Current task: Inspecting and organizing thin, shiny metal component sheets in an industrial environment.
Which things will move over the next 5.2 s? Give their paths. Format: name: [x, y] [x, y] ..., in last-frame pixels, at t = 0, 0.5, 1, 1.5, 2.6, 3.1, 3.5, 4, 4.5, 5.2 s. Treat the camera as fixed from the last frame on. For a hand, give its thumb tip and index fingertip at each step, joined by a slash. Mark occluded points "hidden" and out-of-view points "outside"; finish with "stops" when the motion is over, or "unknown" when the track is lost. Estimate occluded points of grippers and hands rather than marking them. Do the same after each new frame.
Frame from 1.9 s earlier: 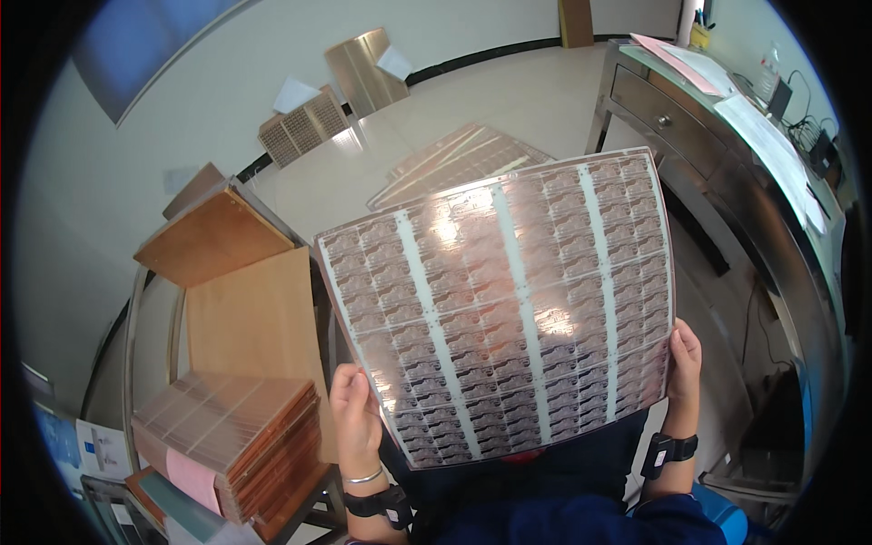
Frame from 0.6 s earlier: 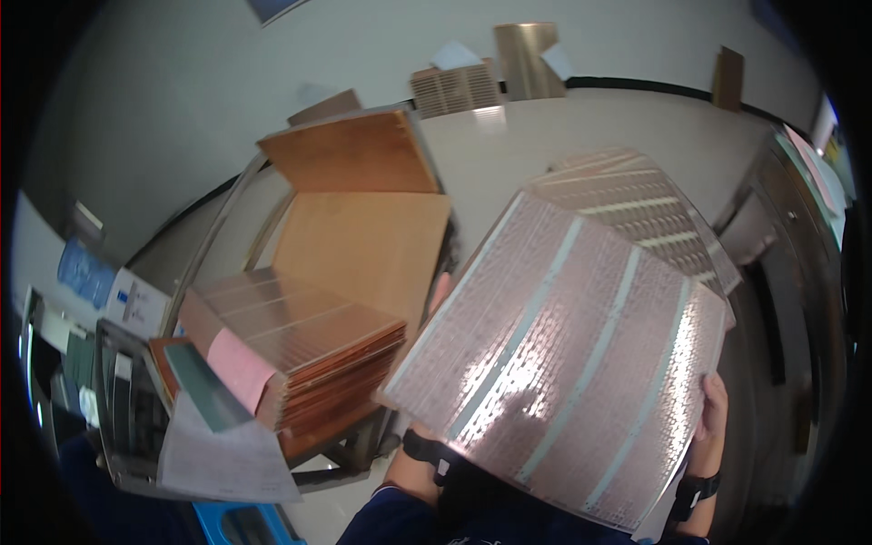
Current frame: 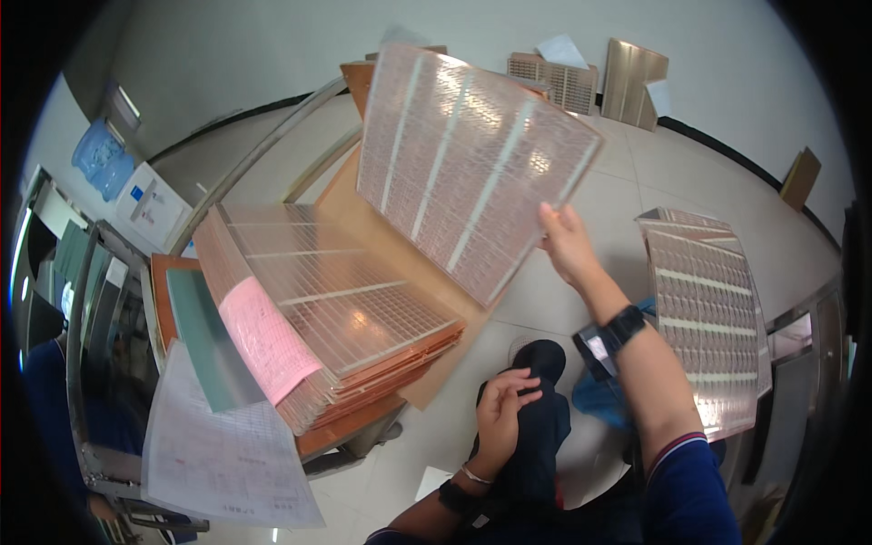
shiny copper circuit sheet: [466, 166] [332, 288] [332, 270] stops
shiny copper circuit sheet: [704, 320] [704, 320] [704, 340] [694, 352] [721, 384] [733, 391] [730, 384] [723, 372] [702, 375] [706, 380]
left hand: [514, 387]/[523, 382] [505, 396]/[513, 400] [607, 380]/[614, 370] [630, 382]/[628, 359] [623, 375]/[627, 356] [621, 372]/[628, 351] [618, 373]/[620, 349] [619, 377]/[619, 353] [622, 374]/[628, 355] [620, 371]/[626, 354]
right hand: [540, 205]/[533, 209] [434, 353]/[408, 341] [711, 388]/[725, 364] [733, 453]/[740, 446] [758, 476]/[750, 456] [760, 482]/[750, 458] [754, 482]/[747, 458] [743, 477]/[744, 459] [729, 466]/[723, 460] [739, 468]/[735, 456]

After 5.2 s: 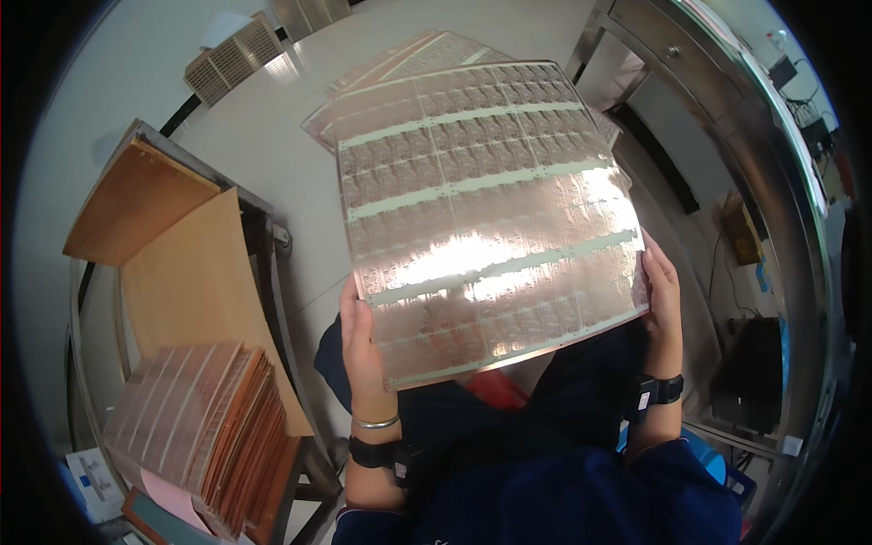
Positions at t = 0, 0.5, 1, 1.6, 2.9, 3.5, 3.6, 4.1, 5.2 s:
shiny copper circuit sheet: [488, 211] [511, 210] [523, 214] [503, 215] [531, 192] [435, 196] [442, 202] [453, 174] [484, 223]
left hand: [359, 301]/[363, 271] [355, 303]/[360, 268] [342, 307]/[348, 271] [389, 335]/[379, 289] [401, 329]/[393, 284] [342, 346]/[339, 315] [334, 347]/[332, 315] [336, 333]/[370, 285] [366, 295]/[390, 280]
right hand: [649, 249]/[633, 235] [675, 252]/[645, 230] [677, 259]/[645, 237] [643, 248]/[630, 245] [665, 253]/[651, 230] [676, 236]/[636, 214] [683, 237]/[641, 217] [592, 288]/[565, 270] [643, 242]/[628, 235]

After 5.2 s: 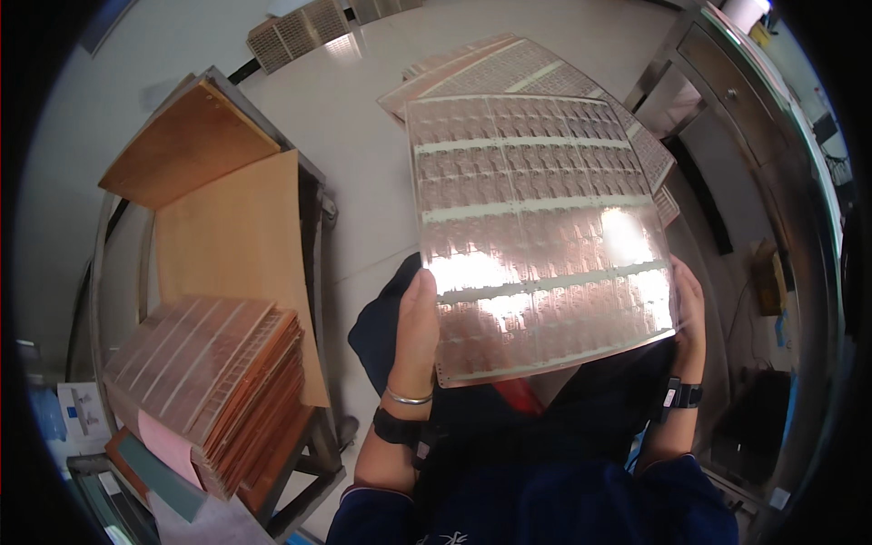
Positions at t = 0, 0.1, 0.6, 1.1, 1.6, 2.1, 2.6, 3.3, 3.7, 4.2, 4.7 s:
shiny copper circuit sheet: [542, 225] [544, 228] [559, 225] [585, 233] [568, 186] [557, 196] [539, 217] [534, 220] [563, 214] [580, 204] [599, 199]
left hand: [425, 271]/[447, 263] [425, 271]/[446, 264] [426, 278]/[433, 261] [419, 275]/[427, 258] [374, 286]/[420, 252] [405, 254]/[414, 232] [400, 246]/[413, 226] [395, 246]/[414, 224] [402, 249]/[410, 227] [398, 253]/[401, 234] [389, 255]/[399, 232]
right hand: [680, 269]/[666, 260] [681, 271]/[669, 261] [696, 279]/[677, 261] [708, 285]/[687, 268] [672, 287]/[654, 258] [709, 277]/[696, 256] [679, 268]/[673, 259] [676, 270]/[672, 262] [706, 279]/[690, 263] [712, 299]/[696, 281] [725, 305]/[712, 285]

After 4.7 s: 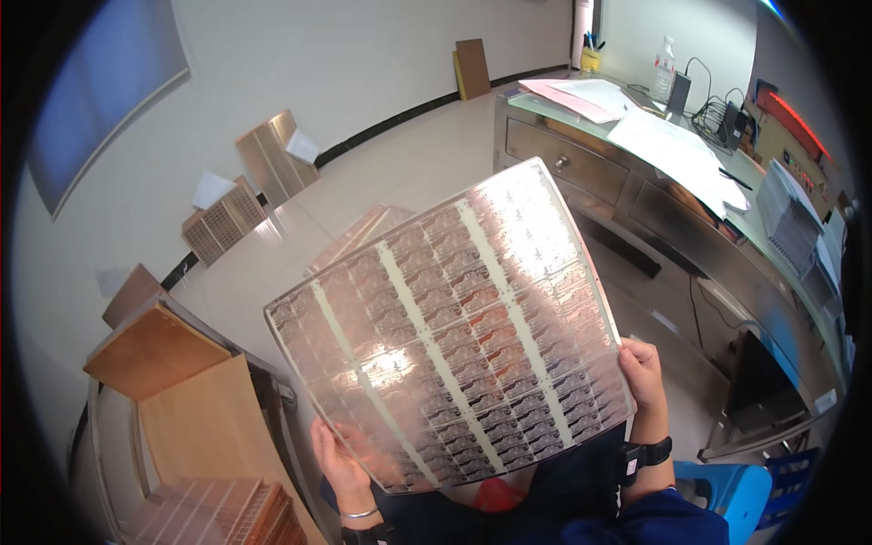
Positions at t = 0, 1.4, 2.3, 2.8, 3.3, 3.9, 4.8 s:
shiny copper circuit sheet: [456, 338] [398, 334] [437, 346] [453, 344] [448, 341] [393, 294] [405, 339]
left hand: [322, 429]/[325, 411] [359, 428]/[356, 404] [371, 431]/[359, 405] [368, 433]/[353, 408] [370, 436]/[352, 410] [343, 446]/[356, 410] [321, 442]/[347, 409]
right hand: [621, 353]/[604, 342] [526, 371]/[513, 357] [596, 336]/[580, 342] [607, 334]/[576, 342] [599, 347]/[580, 352] [504, 403]/[489, 377] [563, 375]/[544, 360]

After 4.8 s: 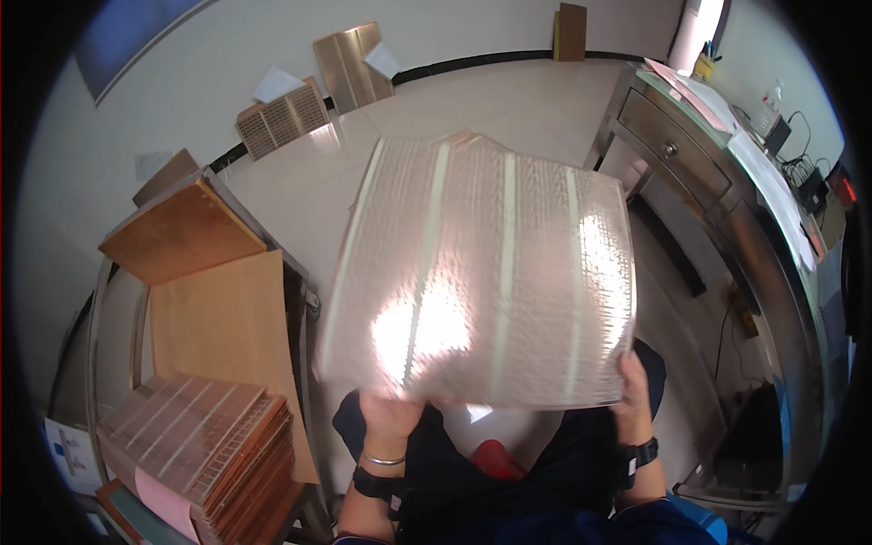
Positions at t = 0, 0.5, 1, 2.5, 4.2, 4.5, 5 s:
shiny copper circuit sheet: [484, 272] [461, 265] [484, 247] [528, 268] [541, 287] [532, 281] [533, 274]
left hand: [359, 366]/[397, 334] [415, 369]/[400, 327] [402, 361]/[405, 324] [376, 370]/[383, 339] [384, 352]/[396, 331] [356, 361]/[361, 335] [339, 378]/[332, 361]
right hand: [623, 358]/[605, 336] [590, 345]/[573, 327] [586, 337]/[572, 318] [681, 338]/[652, 306] [684, 327]/[675, 315] [688, 326]/[681, 315] [689, 304]/[682, 298]

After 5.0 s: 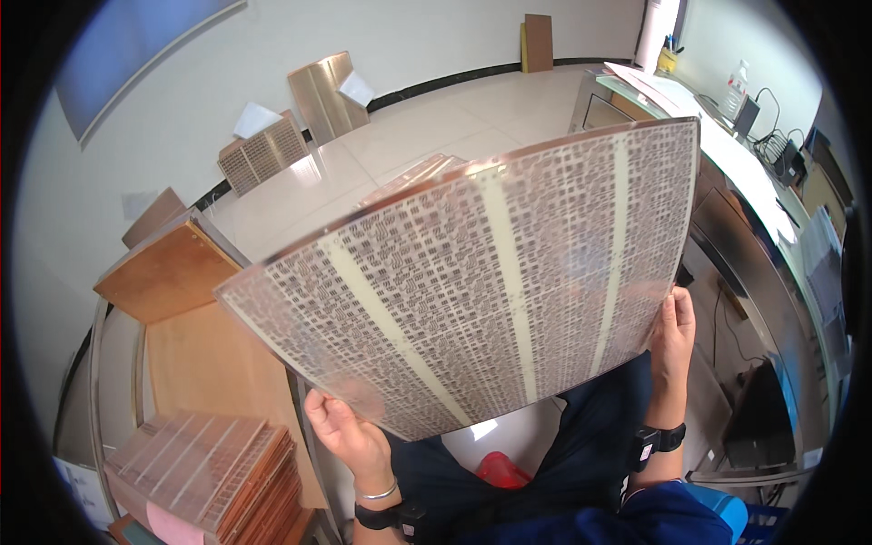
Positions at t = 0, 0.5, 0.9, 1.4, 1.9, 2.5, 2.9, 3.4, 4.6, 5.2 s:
shiny copper circuit sheet: [507, 289] [517, 379] [476, 362] [468, 279] [475, 284] [488, 287] [484, 278] [478, 267] [507, 273] [459, 267]
left hand: [335, 403]/[326, 387] [313, 365]/[326, 347] [324, 399]/[337, 376] [394, 380]/[397, 353] [377, 382]/[376, 357] [371, 381]/[371, 357] [370, 381]/[371, 355] [377, 388]/[370, 360] [395, 401]/[400, 377] [403, 385]/[393, 355]
right hand: [668, 297]/[661, 292] [645, 287]/[618, 288] [613, 329]/[593, 327] [562, 359]/[545, 333] [556, 378]/[543, 350] [549, 385]/[536, 363] [547, 393]/[534, 374] [549, 398]/[537, 376] [653, 316]/[643, 302] [553, 362]/[543, 344]

